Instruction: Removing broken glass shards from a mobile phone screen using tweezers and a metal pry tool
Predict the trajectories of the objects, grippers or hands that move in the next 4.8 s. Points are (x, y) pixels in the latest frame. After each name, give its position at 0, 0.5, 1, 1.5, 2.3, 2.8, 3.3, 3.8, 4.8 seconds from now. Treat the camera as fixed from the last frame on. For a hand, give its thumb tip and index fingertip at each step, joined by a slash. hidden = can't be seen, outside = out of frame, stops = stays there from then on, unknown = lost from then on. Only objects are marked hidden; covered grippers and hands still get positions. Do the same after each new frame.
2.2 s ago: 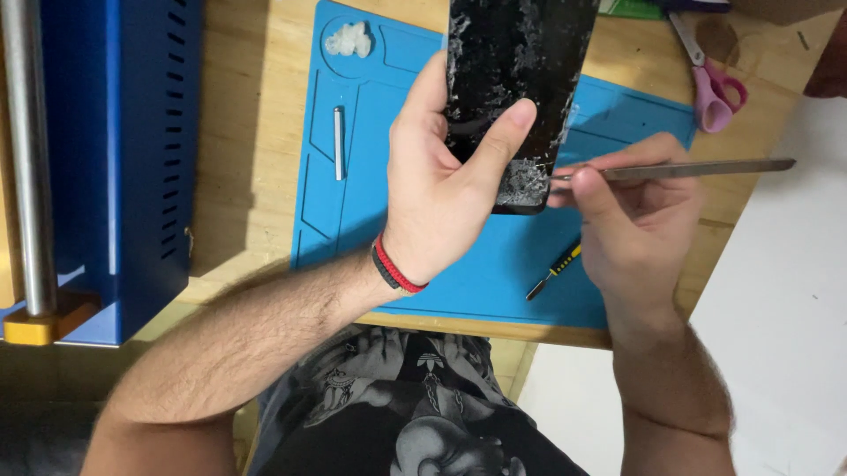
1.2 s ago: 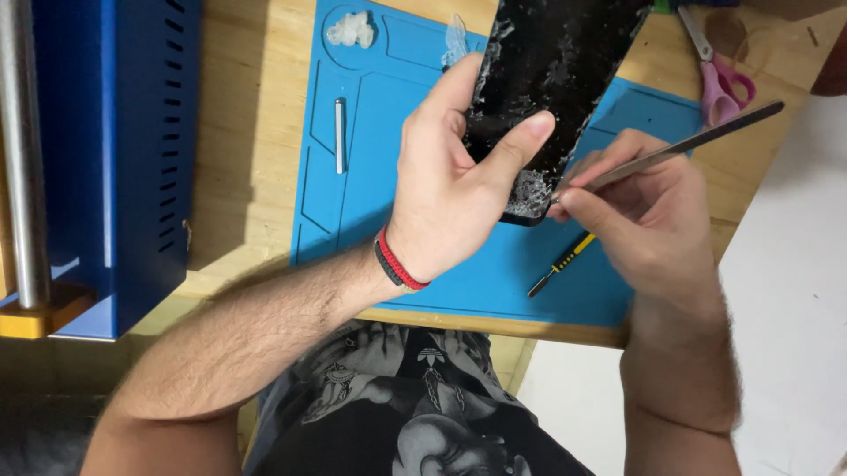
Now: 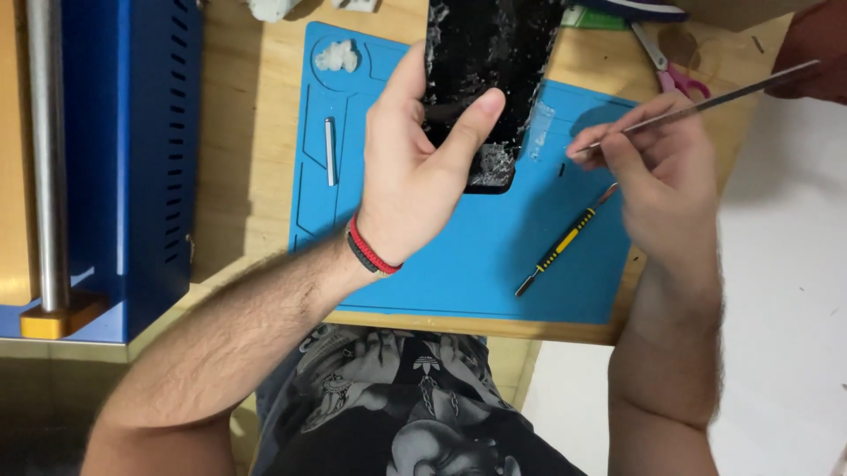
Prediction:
cracked black phone screen: (487, 69) (489, 72) (478, 64) (467, 69) (480, 74) (475, 73) (471, 71) (467, 67) (465, 59)
metal scalpel: (695, 108) (685, 103) (586, 99) (571, 89) stops
left hand: (494, 92)/(484, 39) (496, 98)/(486, 40) (489, 97)/(476, 58) (484, 107)/(464, 78) (493, 108)/(474, 99) (487, 99)/(473, 98) (484, 89)/(470, 88) (476, 80)/(464, 77) (477, 80)/(463, 44)
right hand: (610, 126)/(620, 131) (603, 128)/(611, 130) (593, 146)/(597, 141) (523, 176)/(535, 180) (512, 179)/(536, 179) (514, 172)/(531, 174) (517, 167)/(528, 169) (520, 160)/(526, 158) (519, 163)/(527, 171)

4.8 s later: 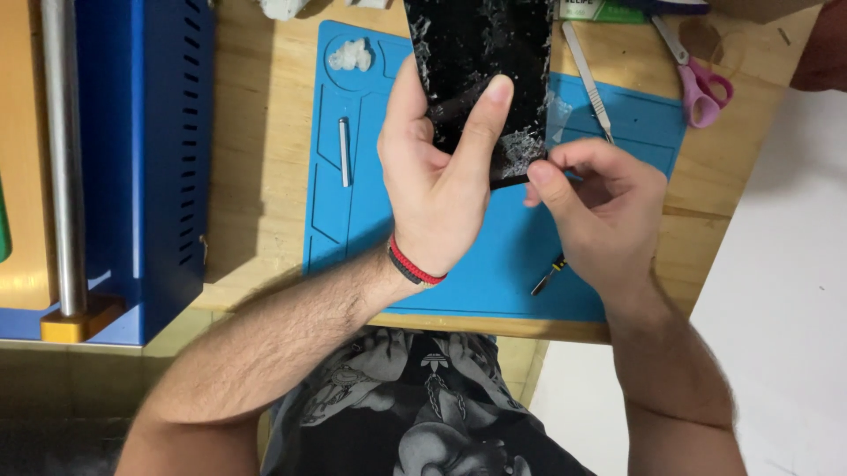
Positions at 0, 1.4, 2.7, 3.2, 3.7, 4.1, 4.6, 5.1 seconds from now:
cracked black phone screen: (483, 61) (465, 110) (466, 121) (492, 93) (479, 81) (482, 59) (518, 69) (505, 84)
metal scalpel: (589, 85) (589, 85) (589, 85) (589, 85) (589, 85) (589, 85) (662, 112) (710, 155)
left hand: (495, 83)/(481, 45) (534, 160)/(495, 93) (561, 174)/(555, 178) (568, 163)/(553, 161) (563, 164)/(550, 166) (536, 138)/(472, 40) (535, 130)/(522, 67) (536, 135)/(507, 68)
right hand: (536, 165)/(543, 173) (586, 161)/(592, 165) (573, 175)/(600, 182) (575, 174)/(600, 176) (574, 174)/(610, 150) (633, 101)/(641, 89) (646, 112)/(671, 74) (654, 155)/(665, 156)

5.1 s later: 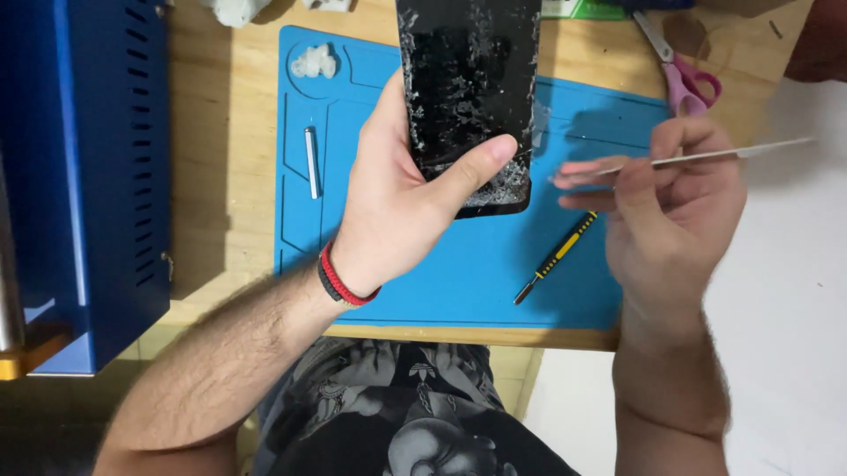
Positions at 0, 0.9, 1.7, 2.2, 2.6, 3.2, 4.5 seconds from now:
cracked black phone screen: (470, 87) (469, 83) (500, 97) (494, 99) (501, 100) (525, 105) (373, 70)
metal scalpel: (695, 159) (678, 109) (659, 151) (636, 156) (617, 157) (612, 154) (582, 158)
left hand: (505, 141)/(472, 70) (502, 139)/(471, 53) (520, 160)/(500, 85) (513, 156)/(497, 132) (510, 156)/(492, 124) (521, 164)/(509, 126) (419, 69)/(369, 37)
right hand: (635, 159)/(648, 159) (625, 123)/(639, 128) (601, 159)/(597, 157) (566, 167)/(578, 174) (548, 175)/(561, 184) (538, 188)/(557, 193) (512, 189)/(533, 197)

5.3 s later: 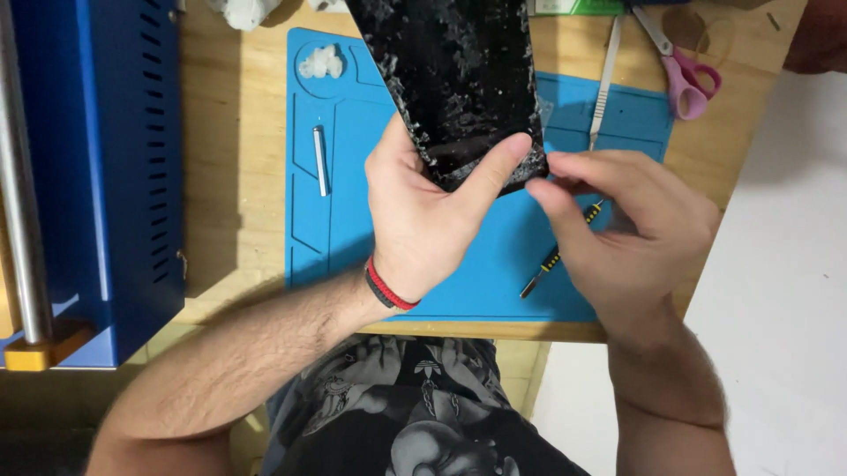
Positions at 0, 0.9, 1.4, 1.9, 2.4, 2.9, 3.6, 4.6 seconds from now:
cracked black phone screen: (461, 69) (477, 76) (470, 76) (459, 75) (385, 59) (454, 87) (454, 81) (490, 97)
small black-edged glass shard: hidden hidden hidden hidden (591, 134) (547, 126) hidden hidden
left hand: (516, 140)/(478, 125) (529, 148)/(490, 128) (519, 136)/(482, 128) (508, 127)/(470, 109) (455, 73)/(412, 56) (510, 133)/(487, 107) (508, 132)/(472, 109) (526, 157)/(518, 137)
right hand: (535, 172)/(555, 163) (545, 172)/(560, 183) (542, 166)/(554, 173) (535, 160)/(543, 160) (617, 119)/(622, 127) (556, 108)/(552, 112) (539, 167)/(535, 175) (541, 198)/(538, 206)

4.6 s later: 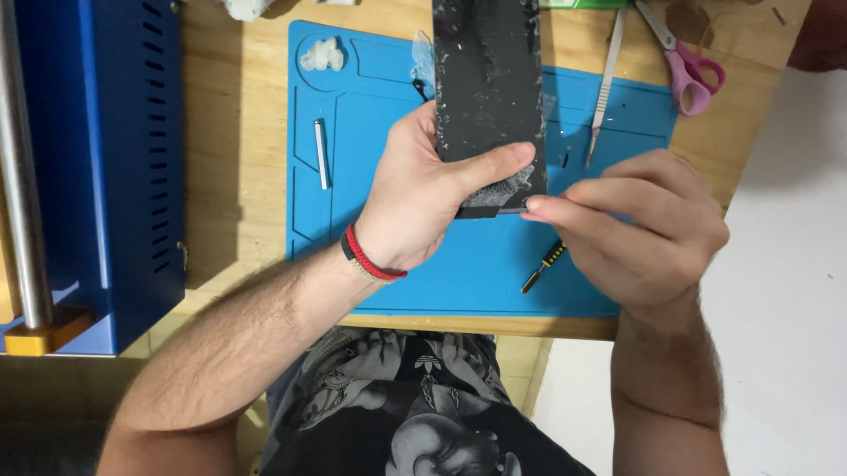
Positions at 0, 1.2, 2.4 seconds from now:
cracked black phone screen: (490, 90) (503, 64) (497, 61)
left hand: (525, 150)/(517, 130) (523, 156)/(487, 127) (524, 150)/(492, 112)
right hand: (540, 191)/(537, 199) (531, 186)/(535, 178) (542, 184)/(533, 174)

